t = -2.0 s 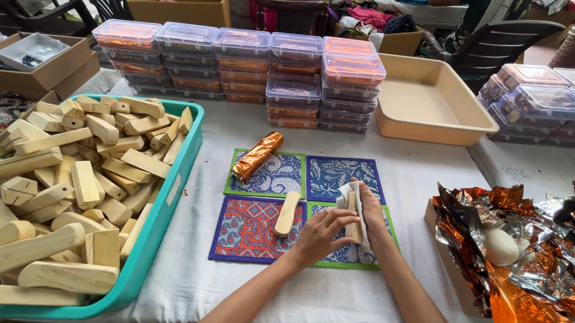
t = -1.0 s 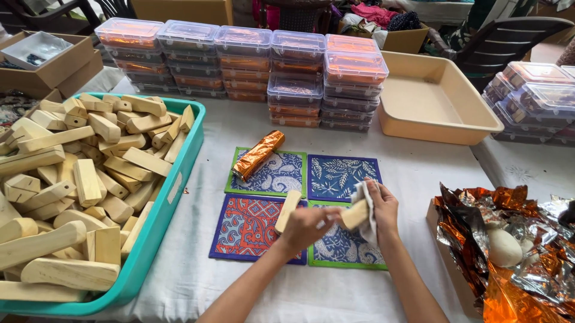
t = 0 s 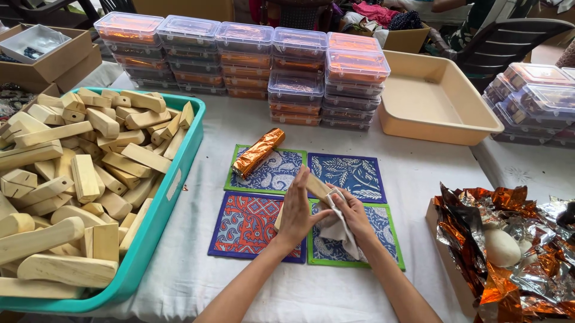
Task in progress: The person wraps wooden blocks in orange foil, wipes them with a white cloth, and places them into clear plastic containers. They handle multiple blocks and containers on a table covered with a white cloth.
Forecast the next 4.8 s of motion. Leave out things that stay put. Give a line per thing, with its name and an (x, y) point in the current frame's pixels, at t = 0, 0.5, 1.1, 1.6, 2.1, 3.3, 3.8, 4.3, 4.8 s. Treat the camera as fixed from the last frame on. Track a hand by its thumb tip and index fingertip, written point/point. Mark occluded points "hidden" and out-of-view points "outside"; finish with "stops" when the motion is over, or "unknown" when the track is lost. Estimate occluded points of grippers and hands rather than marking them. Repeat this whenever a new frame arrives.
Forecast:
light wooden block: (320, 188) (366, 219) (323, 188) (348, 202) (359, 212) (335, 199) (353, 208) (317, 185) (355, 202)
white wiping cloth: (340, 226) (371, 202) (341, 227) (360, 215) (354, 202) (353, 220) (354, 199) (331, 218) (364, 205)
left hand: (332, 212)/(307, 170) (352, 237)/(356, 214) (337, 221)/(329, 182) (338, 211)/(338, 198) (354, 246)/(375, 234) (328, 203)/(325, 181) (349, 232)/(352, 207) (331, 213)/(314, 170) (340, 215)/(337, 193)
right hand: (335, 194)/(329, 185) (380, 182)/(372, 178) (335, 198)/(329, 190) (364, 182)/(354, 186) (372, 181)/(356, 184) (351, 188)/(341, 191) (368, 185)/(354, 184) (330, 196)/(323, 187) (374, 180)/(365, 180)

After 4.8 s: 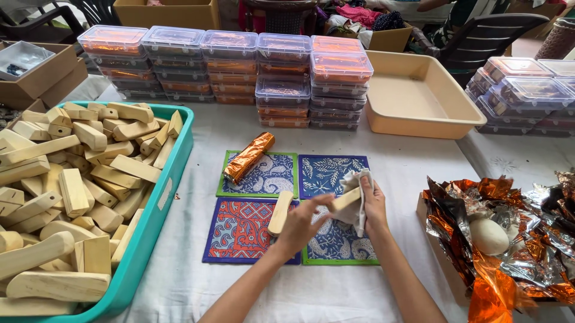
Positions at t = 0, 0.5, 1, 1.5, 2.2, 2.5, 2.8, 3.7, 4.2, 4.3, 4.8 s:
light wooden block: (345, 200) (329, 204) (313, 193) (353, 211) (318, 179) (318, 188) (312, 192) stops
light wooden block: (280, 212) (280, 212) (280, 212) (280, 212) (286, 191) (287, 185) (289, 214) (345, 215) (334, 211) (328, 209) (315, 192)
white wiping cloth: (355, 203) (343, 222) (332, 217) (352, 188) (332, 215) (335, 205) (356, 200) (361, 203) (346, 196) (344, 204) (336, 215)
left hand: (331, 214)/(327, 192) (339, 230)/(338, 197) (324, 207)/(304, 172) (347, 236)/(352, 222) (323, 209)/(309, 176) (304, 204)/(296, 185) (302, 200)/(294, 182) (347, 237)/(343, 222) (345, 242)/(352, 211) (341, 237)/(344, 200) (319, 205)/(300, 173)
right hand: (363, 178)/(355, 178) (343, 187)/(329, 190) (332, 190)/(322, 193) (367, 179)/(351, 182) (332, 194)/(324, 187) (334, 199)/(329, 186) (370, 178)/(360, 172) (364, 181)/(357, 176) (357, 183)/(341, 179) (349, 186)/(334, 184) (334, 192)/(327, 191)

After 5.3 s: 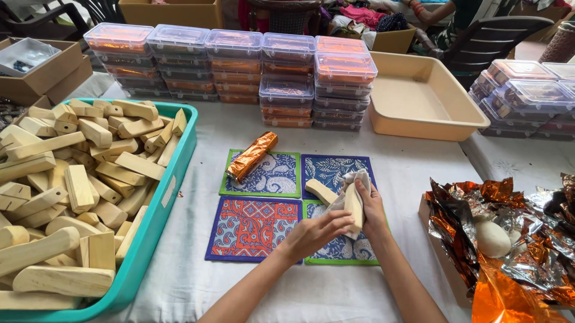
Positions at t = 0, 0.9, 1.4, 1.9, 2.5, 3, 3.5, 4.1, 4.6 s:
light wooden block: (353, 210) (307, 192) (347, 211) (318, 191) (355, 212) (330, 192) (330, 195) (330, 196) (323, 198)
white wiping cloth: (353, 190) (321, 223) (344, 189) (325, 222) (357, 189) (333, 221) (345, 206) (335, 222) (333, 214)
left hand: (345, 235)/(346, 218) (325, 209)/(296, 168) (345, 235)/(343, 203) (329, 213)/(311, 177) (343, 234)/(346, 219) (334, 223)/(320, 185) (320, 203)/(308, 181) (337, 226)/(328, 192) (320, 208)/(313, 186)
right hand: (357, 181)/(350, 179) (325, 197)/(318, 193) (355, 182)/(346, 182) (333, 193)/(325, 188) (372, 179)/(361, 182) (339, 190)/(328, 187) (347, 186)/(343, 187) (340, 190)/(336, 180) (338, 192)/(333, 192)

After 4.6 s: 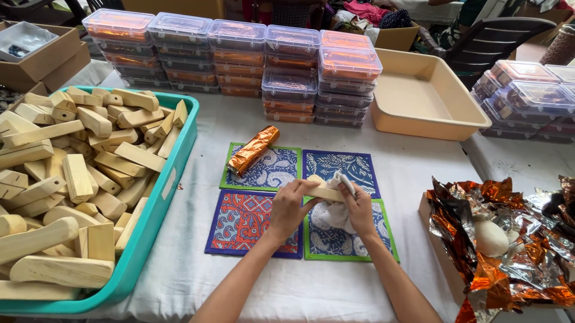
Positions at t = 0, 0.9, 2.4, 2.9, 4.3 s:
light wooden block: (315, 180) (315, 180) (351, 172) (332, 178) (321, 193)
light wooden block: (325, 193) (301, 177) (297, 174) (315, 178) (318, 187)
white wiping cloth: (335, 208) (380, 183) (409, 181) stops
left hand: (322, 202)/(315, 180) (291, 180)/(287, 181) (302, 182)/(295, 174) (320, 195)/(308, 173) (304, 203)/(308, 178)
right hand: (339, 187)/(335, 187) (370, 187)/(384, 171) (344, 186)/(349, 172) (322, 201)/(326, 185) (332, 202)/(329, 180)

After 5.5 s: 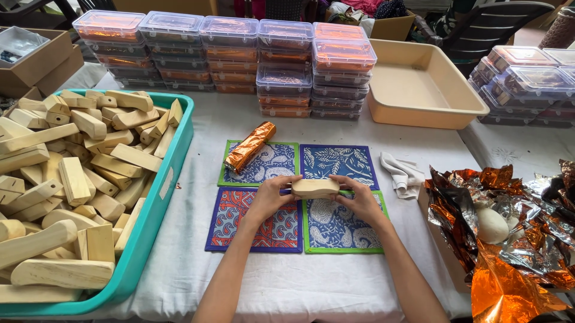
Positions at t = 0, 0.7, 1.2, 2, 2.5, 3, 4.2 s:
orange and silver foil sheet: (503, 289) (503, 289) (503, 289) (503, 289) (503, 289) (503, 289) (490, 187)
left hand: (298, 198)/(302, 175) (299, 202)/(300, 174) (325, 254)/(338, 186) (312, 212)/(311, 174) (315, 205)/(309, 169) (316, 202)/(305, 169) (314, 197)/(304, 167)
right hand: (331, 200)/(328, 176) (331, 203)/(329, 178) (370, 184)/(389, 165) (343, 193)/(351, 167) (404, 177)/(402, 148) unknown

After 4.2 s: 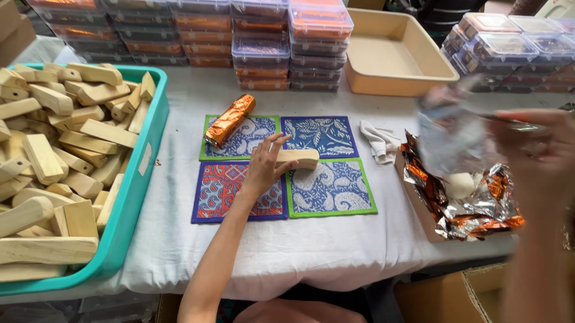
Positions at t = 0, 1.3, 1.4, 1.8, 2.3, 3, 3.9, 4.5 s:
light wooden block: (298, 161) (303, 167) (303, 167) (303, 167) (303, 167) (312, 162) (314, 143) (306, 159)
light wooden block: (298, 154) (297, 160) (297, 160) hidden hidden (308, 155) (311, 136) (303, 152)
orange and silver foil sheet: (454, 133) (298, 136) (299, 135) (309, 119) (298, 112) (277, 133) (292, 144) (293, 138)
left hand: (297, 163)/(286, 134) (280, 135)/(252, 120) (284, 139)/(254, 125) (282, 145)/(258, 129) (297, 158)/(303, 146) (293, 155)/(294, 148) (298, 172)/(286, 140) (289, 169)/(290, 145)
right hand: (495, 127)/(502, 122) (338, 136)/(342, 120) (325, 141)/(326, 123) (318, 144)/(321, 126) (332, 139)/(334, 122) (306, 171)/(307, 150) (313, 152)/(318, 131) (310, 169)/(307, 147)

